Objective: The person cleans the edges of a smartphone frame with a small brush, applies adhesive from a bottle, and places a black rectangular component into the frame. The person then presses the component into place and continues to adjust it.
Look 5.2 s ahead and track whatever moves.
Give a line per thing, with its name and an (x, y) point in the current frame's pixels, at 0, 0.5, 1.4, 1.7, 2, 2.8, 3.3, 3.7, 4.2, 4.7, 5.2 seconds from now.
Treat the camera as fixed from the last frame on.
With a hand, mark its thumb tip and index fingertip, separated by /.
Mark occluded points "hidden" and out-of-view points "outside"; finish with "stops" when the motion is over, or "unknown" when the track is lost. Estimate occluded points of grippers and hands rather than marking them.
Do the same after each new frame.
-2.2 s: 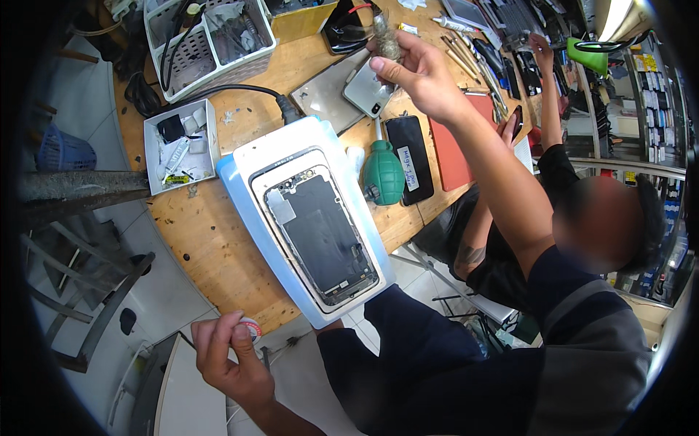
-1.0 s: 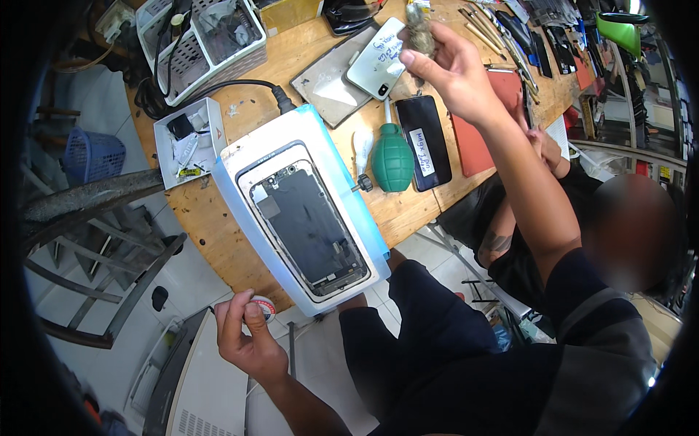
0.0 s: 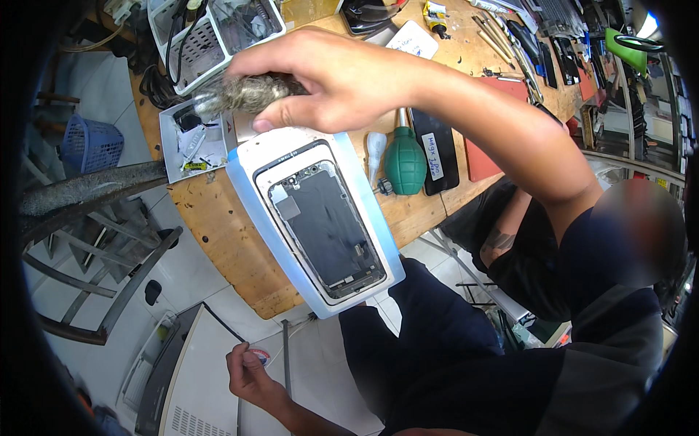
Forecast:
wire-wrapped stubby handle tool: (242, 95) (214, 117) (155, 121) (192, 133) (119, 84) (340, 377) outside outside outside (342, 364) (286, 393)
small red, white and blue wire spool: (258, 356) (260, 353) (262, 357) (263, 358) (251, 358) (317, 403) outside (339, 423) (321, 408) (298, 385) (240, 416)
right hand: (257, 129)/(229, 89) (231, 141)/(197, 112) (179, 142)/(151, 115) (218, 156)/(179, 135) (131, 109)/(118, 74) (356, 391)/(346, 371) outside outside/(374, 433) outside/(382, 432) (332, 381)/(340, 358) (282, 419)/(297, 408)

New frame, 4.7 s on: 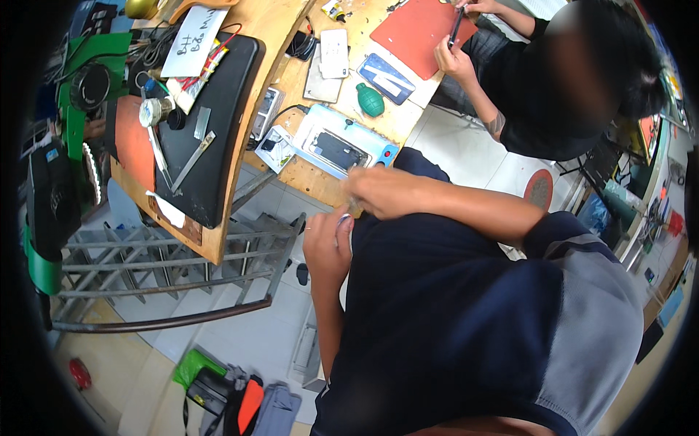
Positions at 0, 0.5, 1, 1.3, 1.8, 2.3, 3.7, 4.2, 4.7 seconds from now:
wire-wrapped stubby handle tool: (355, 199) (340, 223) (381, 207) (393, 108) (373, 106) hidden (434, 74) (440, 87) (444, 84)
small red, white and blue wire spool: (345, 219) (331, 253) (365, 231) (348, 217) (348, 221) (319, 207) (285, 159) (279, 157) (281, 163)
left hand: (346, 222)/(339, 212) (329, 245)/(334, 235) (362, 226)/(364, 218) (344, 214)/(342, 203) (344, 218)/(340, 207) (312, 203)/(310, 193) (281, 153)/(286, 148) (292, 149)/(287, 149) (296, 155)/(291, 157)
right hand: (356, 211)/(351, 195) (345, 243)/(347, 231) (381, 217)/(373, 197) (385, 126)/(383, 105) (373, 123)/(363, 93) (384, 80)/(383, 58) (422, 75)/(424, 65) (428, 89)/(432, 78) (432, 86)/(436, 75)

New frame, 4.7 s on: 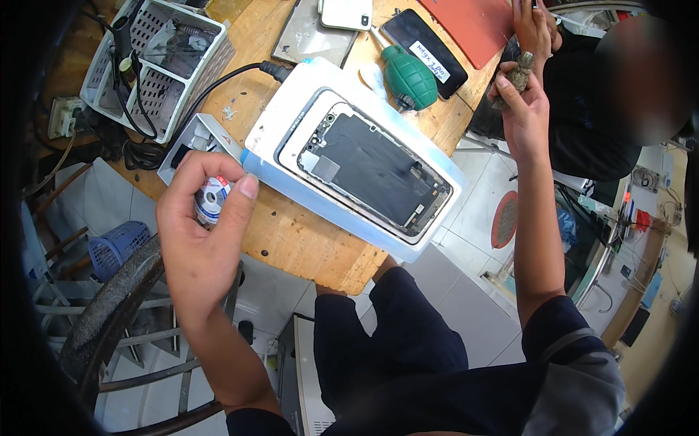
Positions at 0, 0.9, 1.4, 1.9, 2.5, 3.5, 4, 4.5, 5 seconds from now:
wire-wrapped stubby handle tool: (517, 78) (521, 67) (512, 64) (500, 65) (490, 68) (480, 58) (476, 54) (437, 32) (456, 227)
small red, white and blue wire spool: (214, 201) (222, 186) (200, 161) (183, 130) (178, 102) (170, 142) (207, 276) (233, 313) (288, 315)
left hand: (250, 180)/(239, 186) (255, 154)/(247, 160) (226, 123)/(227, 127) (214, 91)/(212, 97) (211, 68)/(211, 75) (194, 109)/(192, 120) (212, 247)/(216, 256) (232, 296)/(237, 297) (289, 319)/(282, 309)
right hand: (500, 77)/(500, 63) (503, 69)/(503, 56) (494, 68)/(493, 53) (480, 73)/(479, 57) (470, 76)/(470, 58) (457, 71)/(454, 53) (457, 65)/(453, 47) (421, 46)/(421, 29) (450, 245)/(457, 170)

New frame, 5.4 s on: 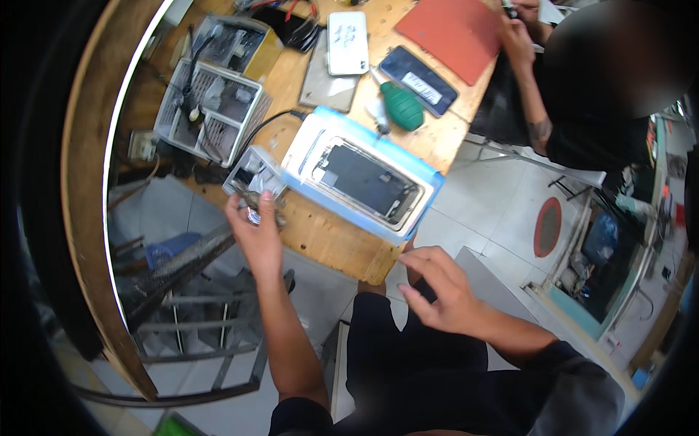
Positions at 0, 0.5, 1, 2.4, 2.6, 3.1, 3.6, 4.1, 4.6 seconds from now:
wire-wrapped stubby handle tool: (256, 204) (260, 180) stops
clear needle-tip squeeze bottle: hidden hidden hidden (352, 81) (343, 82) (331, 81) (384, 78) (393, 82) (389, 86)
left hand: (265, 196)/(246, 193) (302, 260)/(303, 270) (390, 318)/(373, 308) (421, 192)/(357, 228) (419, 193)/(357, 230) (416, 190)/(352, 225) (415, 195)/(348, 231) stops
right hand: (404, 289)/(403, 259) (461, 163)/(460, 142) outside (359, 97)/(335, 89) (353, 96)/(325, 94) (339, 96)/(314, 94) (388, 92)/(367, 87) (396, 97)/(377, 90) (390, 98)/(371, 91)

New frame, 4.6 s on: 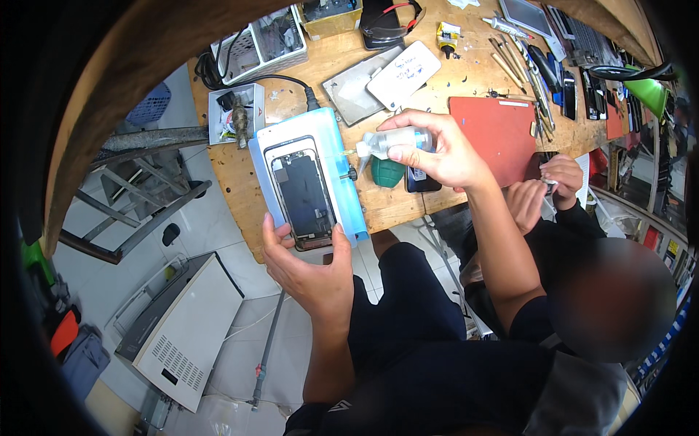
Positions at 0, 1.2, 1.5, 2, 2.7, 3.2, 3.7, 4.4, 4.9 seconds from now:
clear needle-tip squeeze bottle: (396, 143) (400, 123) (362, 110) (353, 106) (353, 104) (355, 102) (362, 100) hidden hidden
left hand: (335, 233)/(267, 217) (337, 232)/(270, 216) (338, 232)/(272, 215) (341, 232)/(274, 215) (338, 233)/(274, 216) (336, 234)/(271, 217) (334, 234)/(270, 216) (324, 231)/(263, 214) (313, 225)/(252, 208)
right hand: (388, 154)/(381, 132) (388, 135)/(384, 113) (355, 131)/(347, 105) (342, 126)/(333, 103) (342, 125)/(336, 102) (344, 124)/(337, 100) (352, 120)/(344, 98) (307, 84)/(300, 55) (408, 106)/(412, 94)

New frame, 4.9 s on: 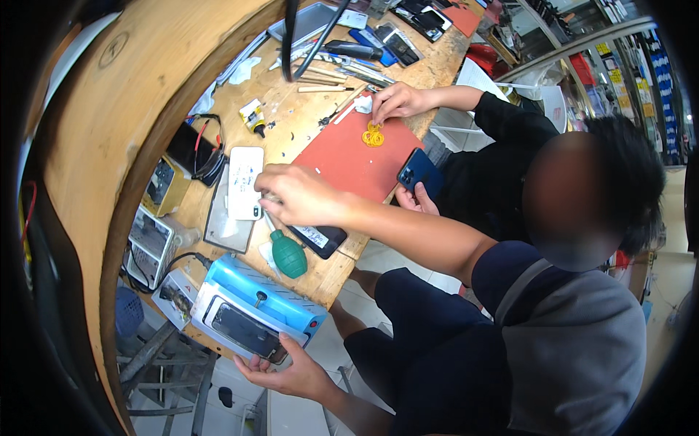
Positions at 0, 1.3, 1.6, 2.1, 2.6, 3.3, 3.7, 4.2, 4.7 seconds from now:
thin flat metal pry blade: hidden hidden hidden hidden hidden (182, 336) (241, 307) (213, 286) (208, 302)
left hand: (280, 337)/(232, 356) (281, 337)/(231, 356) (287, 337)/(236, 356) (385, 345)/(379, 345) (286, 366)/(281, 366) (269, 388)/(268, 382) (284, 340)/(252, 346) (291, 329)/(241, 351) (291, 328)/(240, 352)
right hand: (264, 206)/(261, 193) (385, 85)/(383, 80) (352, 72)/(346, 53) (349, 291)/(338, 288) (278, 348)/(274, 334) (69, 347)/(62, 336) (262, 295)/(256, 289) (224, 276)/(219, 271) (213, 283)/(207, 281)

